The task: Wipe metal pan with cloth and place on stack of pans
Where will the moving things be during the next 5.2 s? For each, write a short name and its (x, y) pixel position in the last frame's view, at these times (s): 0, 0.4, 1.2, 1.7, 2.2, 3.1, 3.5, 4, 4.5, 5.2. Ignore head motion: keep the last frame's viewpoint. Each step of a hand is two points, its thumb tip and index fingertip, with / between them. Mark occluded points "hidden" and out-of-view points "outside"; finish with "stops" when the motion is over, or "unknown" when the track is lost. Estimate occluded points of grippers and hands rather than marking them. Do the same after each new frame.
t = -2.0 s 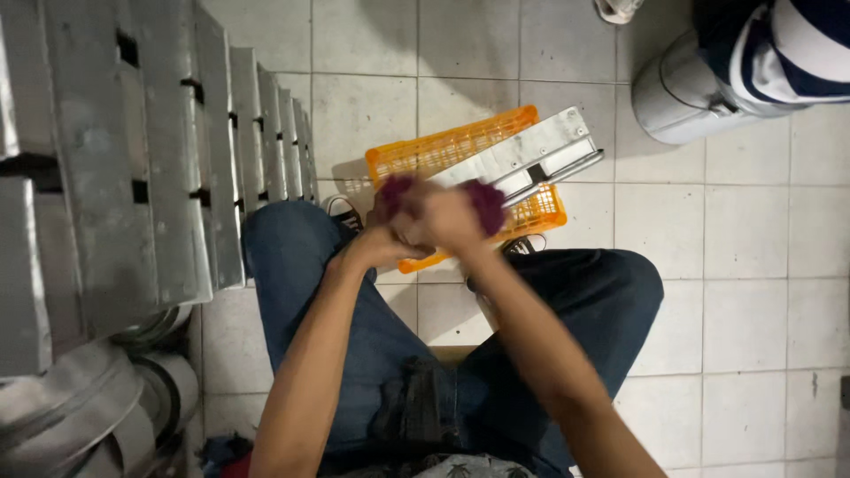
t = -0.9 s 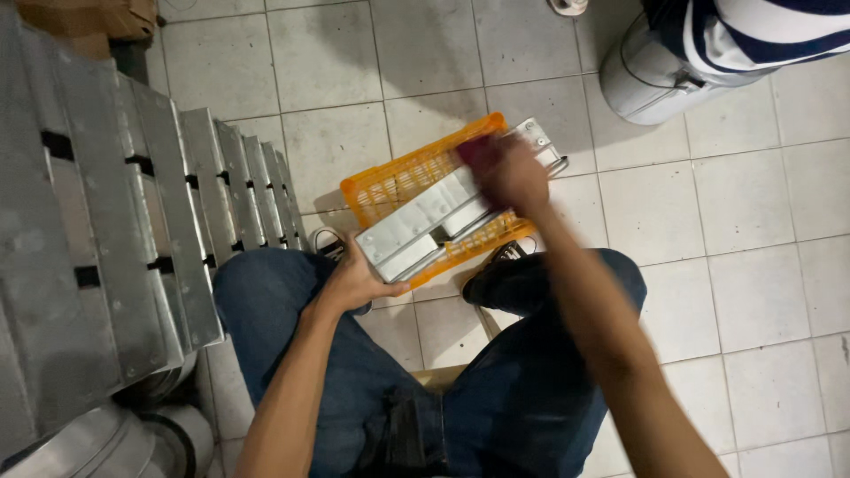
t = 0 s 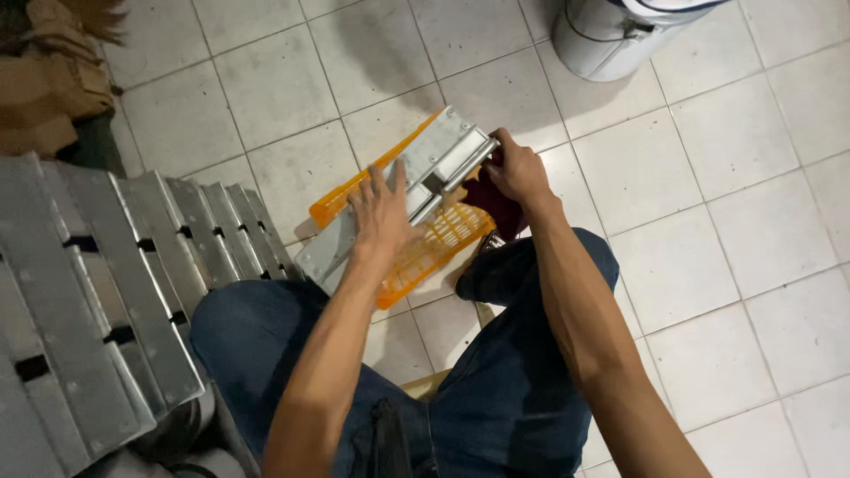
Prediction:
metal triple loaf pan: (398, 202) (401, 183) (416, 177) (409, 198) (433, 207) (432, 193) (421, 213) (403, 213) (411, 202) (401, 171)
maroon cloth: (494, 199) (504, 172) (415, 215) (454, 206) (405, 207) (360, 249) (472, 156) (431, 163) (540, 202) (493, 262)
left hand: (424, 240)/(400, 168) (414, 239)/(394, 159) (396, 280)/(333, 229) (389, 288)/(334, 230) (407, 297)/(351, 235) (396, 316)/(365, 248) (388, 300)/(339, 237) (374, 303)/(326, 238) (349, 289)/(300, 222) (315, 232)/(274, 143)
right hand: (484, 171)/(490, 144) (505, 151)/(510, 127) (379, 258)/(382, 262) (508, 162)/(506, 159) (397, 228)/(418, 218) (338, 284)/(351, 264) (458, 154)/(476, 146) (429, 185)/(451, 150) (527, 160)/(528, 131) (480, 241)/(499, 184)

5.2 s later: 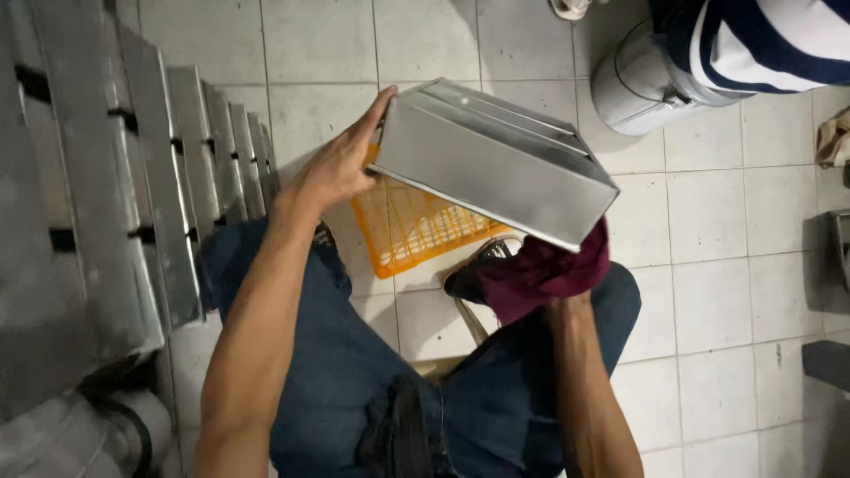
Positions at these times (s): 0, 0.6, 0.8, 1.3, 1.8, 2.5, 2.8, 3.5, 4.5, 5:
metal triple loaf pan: (491, 162) (459, 174) (434, 173) (417, 203) (423, 201) (428, 188) (431, 193) (429, 191) stops
maroon cloth: (545, 272) (468, 305) (450, 308) (510, 228) (523, 173) (421, 170) (418, 166) (419, 164) (444, 202) (424, 175)
left hand: (377, 194)/(385, 92) (406, 134)/(347, 123) (397, 167)/(340, 178) (359, 194)/(337, 197) (363, 212)/(340, 215) (378, 225)/(351, 173) (377, 232)/(351, 181) (378, 232)/(353, 178) stops
right hand: (540, 250)/(571, 202) (505, 253)/(493, 256) (461, 277)/(479, 249) (548, 209)/(539, 201) (557, 157)/(548, 153) (396, 200)/(406, 163) (395, 182)/(397, 148) (406, 183)/(405, 154) (424, 248)/(428, 244) (417, 202)/(437, 169)

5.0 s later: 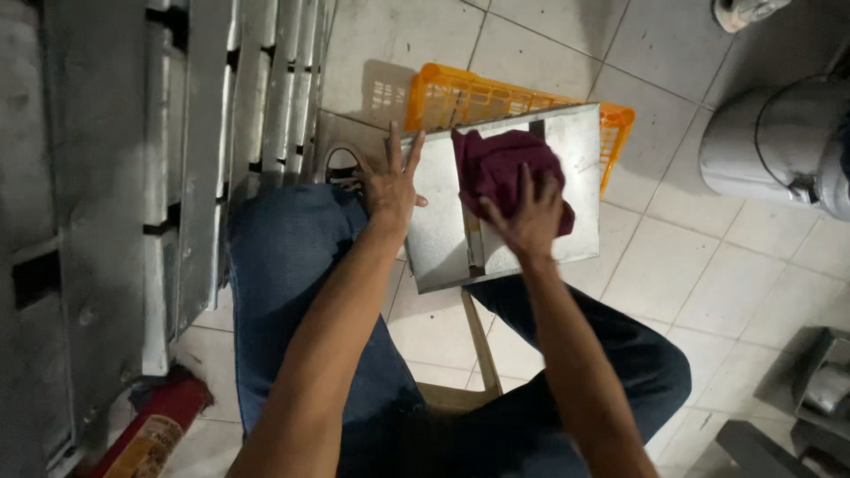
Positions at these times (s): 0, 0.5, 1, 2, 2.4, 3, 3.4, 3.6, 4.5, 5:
metal triple loaf pan: (502, 197) (504, 194) (503, 196) (507, 202) (505, 192) (501, 191) (512, 195) (511, 192) (496, 213) (494, 205)
maroon cloth: (510, 175) (498, 157) (501, 213) (587, 138) (603, 217) (599, 159) (606, 158) (602, 212) (392, 155) (412, 268)
left hand: (427, 211)/(424, 137) (443, 214)/(415, 139) (422, 208)/(419, 138) (420, 211)/(415, 143) (422, 209)/(416, 142) (419, 210)/(413, 145) (426, 211)/(418, 145) (430, 209)/(422, 141) (400, 165)/(386, 148) (396, 258)/(385, 250)
right hand: (488, 204)/(529, 175) (502, 128)/(528, 131) (513, 220)/(524, 229) (546, 147)/(584, 117) (591, 211)/(616, 212) (600, 143)/(593, 150) (605, 151)/(611, 150) (602, 204)/(606, 207) (477, 293)/(478, 262) (469, 300)/(507, 237)

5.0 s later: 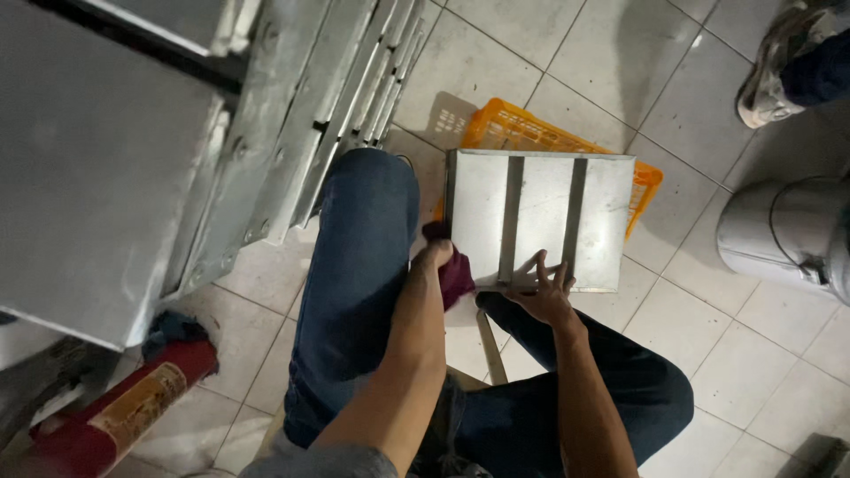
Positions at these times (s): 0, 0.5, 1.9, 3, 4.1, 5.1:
metal triple loaf pan: (538, 220) (543, 218) (549, 226) (533, 233) (526, 235) (529, 220)
maroon cloth: (449, 268) (449, 260) (453, 178) (435, 174) (429, 176) (424, 170)
left hand: (436, 256)/(429, 247) (454, 212)/(446, 208) (492, 205)/(455, 176) (459, 185)/(442, 184) (462, 183)/(439, 190) (446, 188)/(423, 189)
right hand: (500, 300)/(543, 253) (506, 292)/(546, 252) (652, 247)/(627, 255) (618, 253)/(610, 241) (627, 227)/(596, 234) (645, 148)/(620, 164)

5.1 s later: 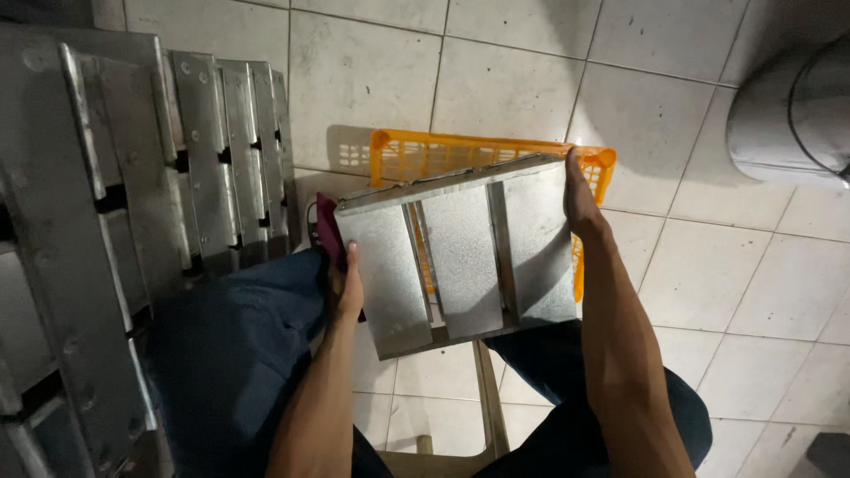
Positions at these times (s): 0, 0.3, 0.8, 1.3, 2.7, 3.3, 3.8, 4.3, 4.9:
metal triple loaf pan: (460, 258) (457, 255) (452, 264) (445, 264) (487, 300) (478, 343) (464, 334) (462, 346) (473, 370)
maroon cloth: (329, 232) (325, 233) (270, 181) (435, 152) (454, 237) (469, 281) (515, 352) (618, 340) (513, 367)
left hand: (358, 248)/(342, 247) (352, 249)/(345, 245) (274, 173)/(260, 171) (463, 154)/(467, 165) (479, 312)/(440, 264) (492, 325)/(473, 292) (579, 468)/(585, 434) (407, 349)/(390, 316) (403, 370)/(386, 342)
right hand: (561, 140)/(550, 150) (547, 156)/(549, 153) (553, 188)/(537, 173) (522, 189)/(527, 168) (642, 317)/(644, 242) (495, 358)/(535, 324) (571, 363)/(573, 324) (703, 370)/(695, 314) (507, 401)/(507, 364)

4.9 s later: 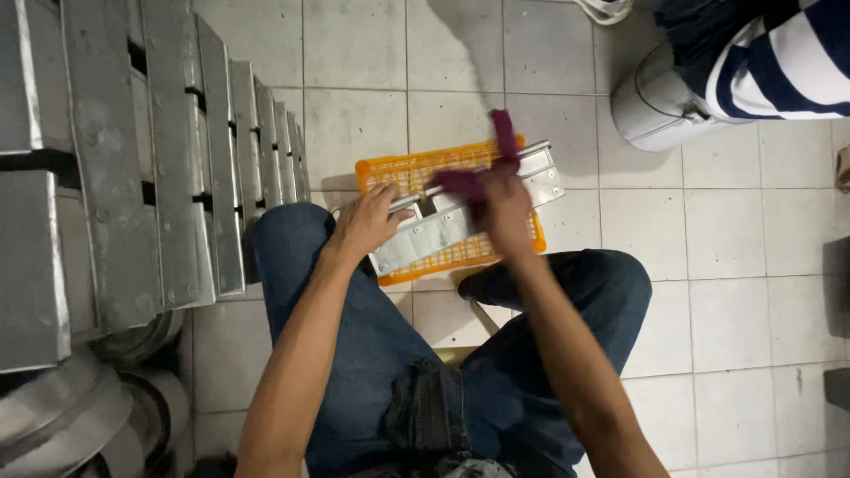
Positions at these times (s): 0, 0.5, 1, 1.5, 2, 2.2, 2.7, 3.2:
maroon cloth: (478, 178) (499, 270) (535, 253) (529, 250) (555, 229) (565, 205) (510, 164) (528, 280)
left hand: (415, 219)/(400, 209) (428, 242)/(414, 229) (489, 277)/(485, 275) (514, 277)/(511, 269) (549, 263)/(535, 258) (562, 243)/(545, 232) (363, 216)/(378, 168) (376, 240)/(381, 195)
right hand: (481, 204)/(475, 182) (503, 228)/(491, 236) (521, 194)/(529, 203) (507, 216)/(523, 223) (522, 218)/(529, 219) (529, 201)/(532, 199) (491, 187)/(491, 166) (512, 234)/(528, 245)

